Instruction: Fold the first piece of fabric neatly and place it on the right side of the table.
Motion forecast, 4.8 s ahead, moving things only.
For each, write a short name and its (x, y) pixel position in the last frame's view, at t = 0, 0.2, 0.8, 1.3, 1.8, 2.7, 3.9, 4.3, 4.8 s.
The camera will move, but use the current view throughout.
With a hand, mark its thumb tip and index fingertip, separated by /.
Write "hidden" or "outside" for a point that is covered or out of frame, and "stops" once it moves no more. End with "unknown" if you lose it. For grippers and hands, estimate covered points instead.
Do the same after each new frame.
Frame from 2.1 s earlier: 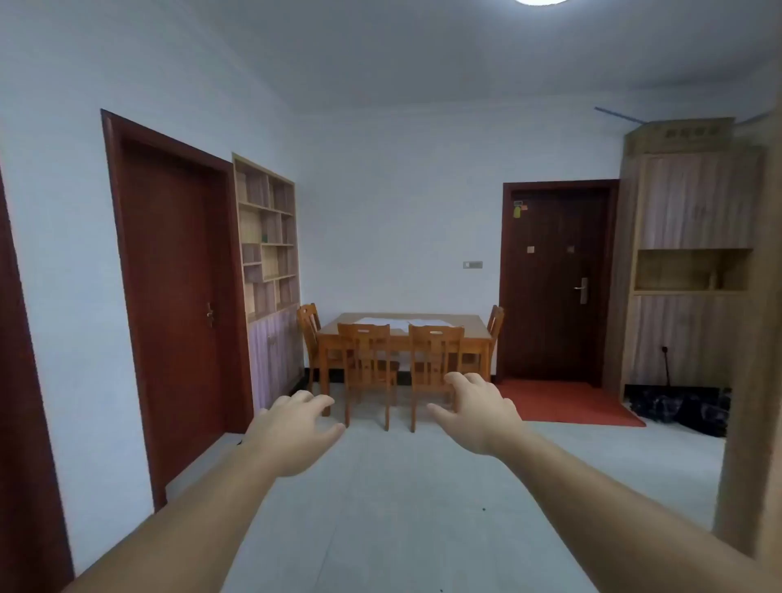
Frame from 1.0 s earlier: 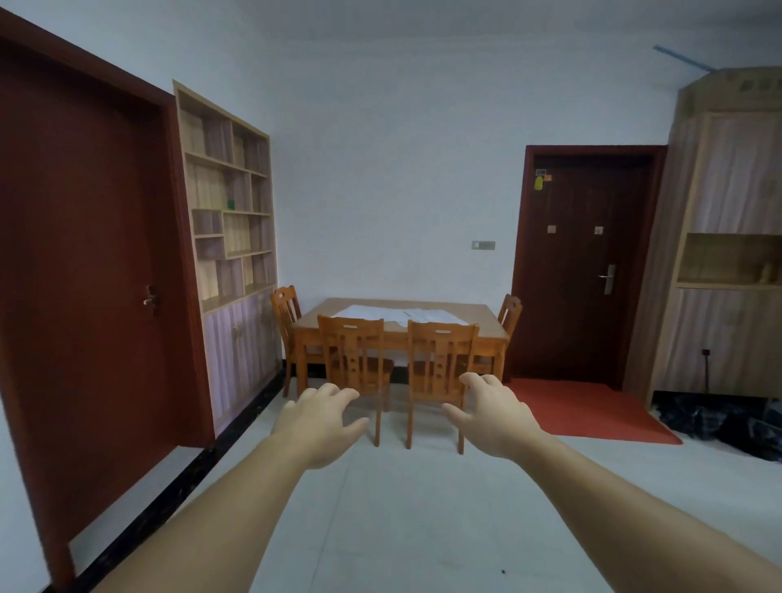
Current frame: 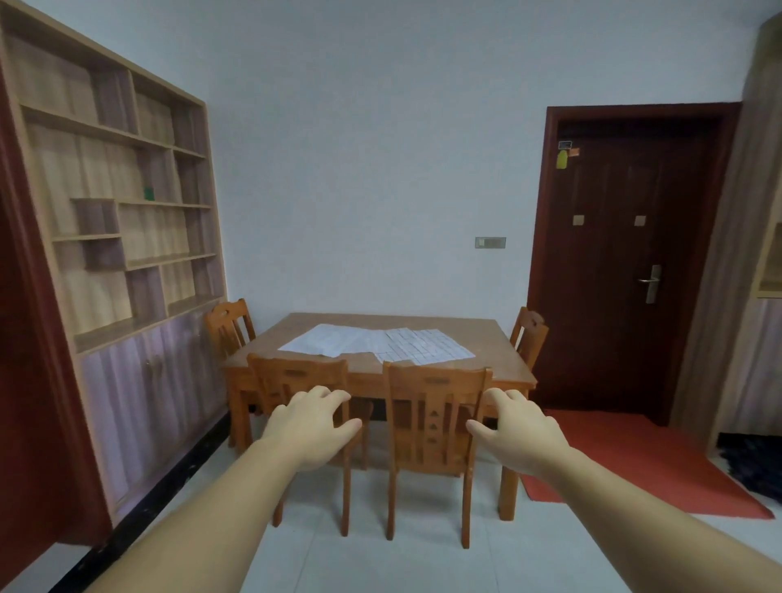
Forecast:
white grid-patterned cloth: (434, 346) (434, 346) (434, 346) (434, 346) (434, 346) (434, 346) (452, 334) (469, 333) (489, 327)
left hand: (363, 412)/(351, 386) (380, 362)/(372, 347) (447, 316)/(438, 310) (455, 309)/(447, 306) (445, 302)/(437, 301) (460, 344)/(449, 348) (466, 335)/(466, 338) (476, 330)/(474, 332) (502, 316)/(501, 319)
right hand: (464, 415)/(480, 392) (457, 363)/(472, 344) (483, 318)/(490, 310) (477, 307)/(481, 302) (460, 300)/(462, 296) (464, 353)/(456, 348) (481, 324)/(482, 324) (494, 313)/(494, 314) (511, 308)/(514, 308)

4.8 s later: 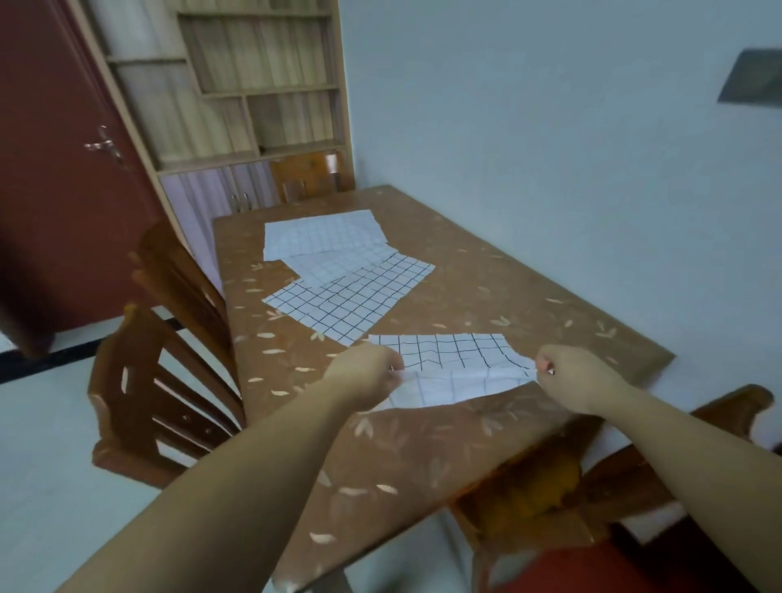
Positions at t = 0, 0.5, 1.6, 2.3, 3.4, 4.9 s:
white grid-patterned cloth: (450, 369) (488, 399) (485, 398) (474, 396) (476, 405) (472, 393)
left hand: (393, 371)/(398, 375) (443, 388)/(445, 396) (470, 388)/(463, 380) (464, 393)/(449, 369) (460, 378)/(438, 342) (445, 402)/(431, 382)
right hand: (544, 370)/(546, 378) (586, 373)/(594, 383) (529, 350)/(530, 357) (488, 382)/(486, 360) (473, 365)/(478, 345) (529, 400)/(527, 379)

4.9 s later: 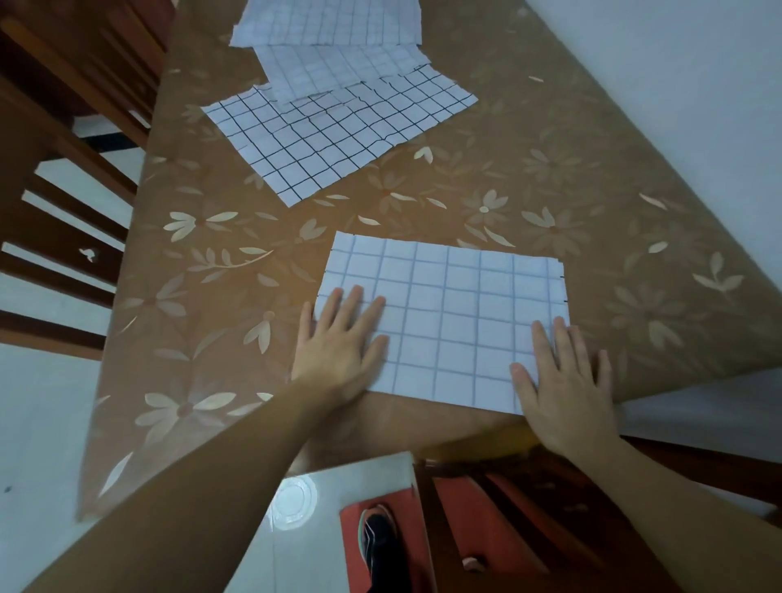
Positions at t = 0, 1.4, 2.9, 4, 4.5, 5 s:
white grid-patterned cloth: (442, 320) (446, 320) (508, 298) (528, 274) (483, 345) (483, 339)
left hand: (382, 331)/(379, 293) (482, 402)/(473, 343) (421, 266)/(407, 235) (427, 210)/(425, 208) (431, 303)/(409, 257) (477, 328)/(462, 280)
right hand: (517, 364)/(536, 325) (565, 407)/(583, 418) (593, 241)/(607, 220) (573, 215)/(556, 228) (524, 318)/(522, 313) (505, 308)/(511, 273)

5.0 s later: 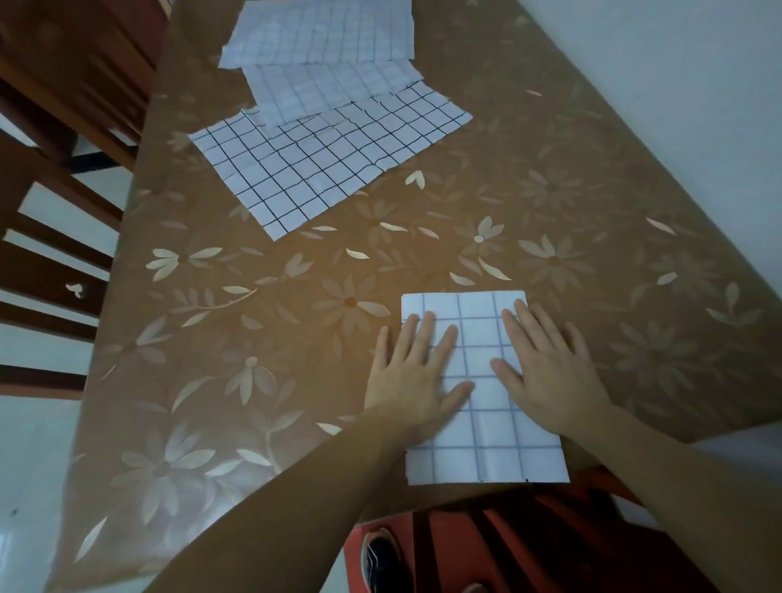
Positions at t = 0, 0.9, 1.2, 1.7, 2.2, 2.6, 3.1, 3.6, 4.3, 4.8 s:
white grid-patterned cloth: (477, 385) (479, 384) (478, 384) (489, 387) (493, 401) (485, 398) (484, 401) (505, 405) (490, 399) (497, 396)
left hand: (470, 375)/(454, 320) (462, 391)/(452, 341) (481, 455)/(468, 391) (455, 456)/(453, 410) (440, 394)/(425, 406) (427, 390)/(424, 379) (429, 388)/(420, 334) (493, 419)/(499, 370) (489, 423)/(476, 361) (484, 405)/(463, 341)
right hand: (499, 355)/(507, 310) (517, 471)/(521, 390) (564, 488)/(539, 439) (569, 405)/(570, 437) (551, 414)/(548, 417) (537, 396)/(540, 405) (546, 391)/(560, 411) (547, 392)/(564, 415) (510, 417)/(518, 363) (536, 401)/(550, 374)

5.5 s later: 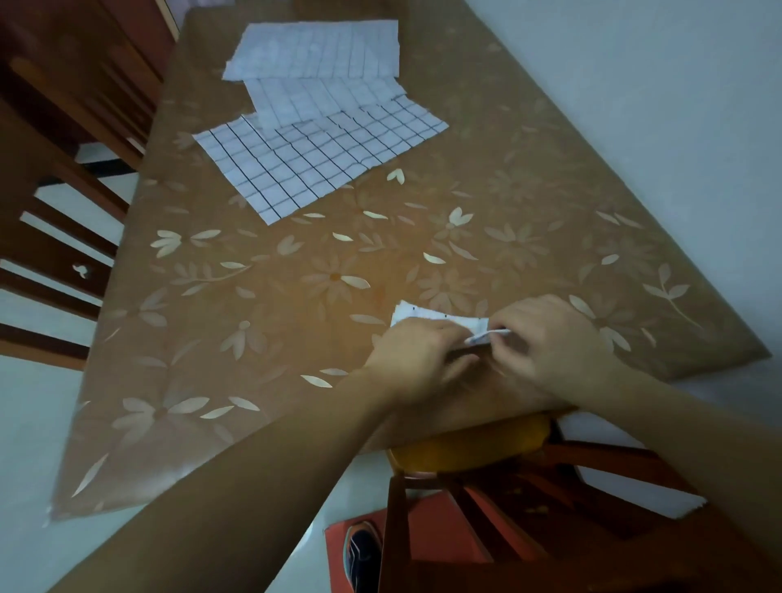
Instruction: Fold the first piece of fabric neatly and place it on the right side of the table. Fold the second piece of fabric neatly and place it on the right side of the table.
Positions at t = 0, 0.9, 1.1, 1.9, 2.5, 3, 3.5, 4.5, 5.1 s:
white grid-patterned cloth: (455, 324) (466, 342) (459, 356) (463, 368) (465, 365) (501, 339) (477, 332) stops
left hand: (475, 351)/(466, 338) (439, 316)/(412, 350) (433, 323)/(405, 345) (472, 387)/(447, 325) (466, 402)/(439, 334) (437, 374)/(417, 323) (343, 334)/(326, 280) outside outside
right hand: (495, 335)/(498, 339) (512, 274)/(510, 308) (507, 301)/(520, 344) (475, 339)/(473, 301) (491, 339)/(506, 345) (550, 335)/(560, 328) (477, 324)/(474, 288) outside outside/(11, 146)

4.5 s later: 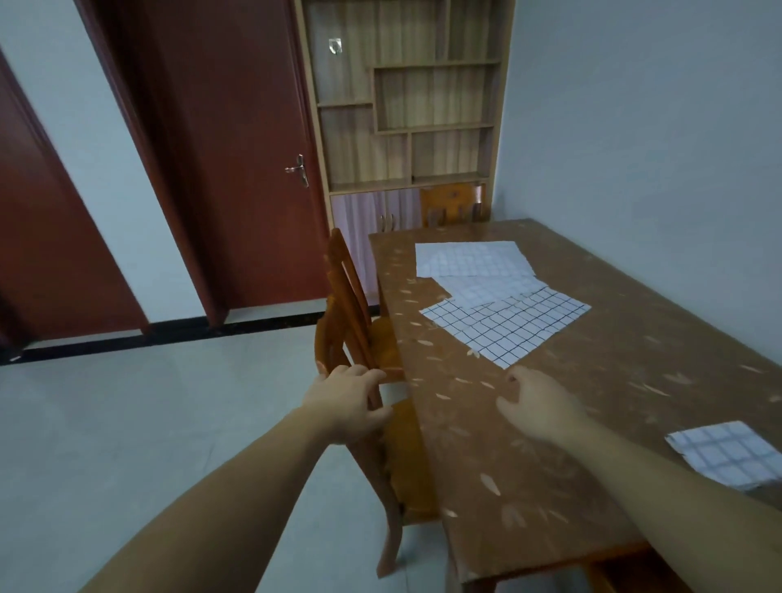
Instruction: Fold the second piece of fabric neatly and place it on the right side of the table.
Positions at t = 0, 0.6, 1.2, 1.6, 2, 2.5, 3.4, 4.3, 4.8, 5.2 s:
white grid-patterned cloth: (507, 323) (507, 323) (507, 323) (507, 323) (507, 323) (505, 323) (464, 333) (465, 350) (480, 358) (480, 372)
left hand: (398, 401)/(389, 369) (386, 308)/(388, 292) (376, 280)/(389, 270) (410, 295)/(424, 289) (431, 326)/(443, 322) (440, 333)/(448, 321) (400, 302)/(389, 304) (419, 280)/(419, 279) (432, 288)/(434, 292) (418, 317)/(419, 319)
right hand: (496, 391)/(503, 376) (430, 320)/(438, 324) (413, 302)/(424, 313) (444, 328)/(456, 333) (454, 343)/(475, 337) (462, 341)/(476, 346) (429, 350)/(433, 355) (463, 347)/(467, 355) (489, 349)/(498, 356) (498, 365)/(495, 370)

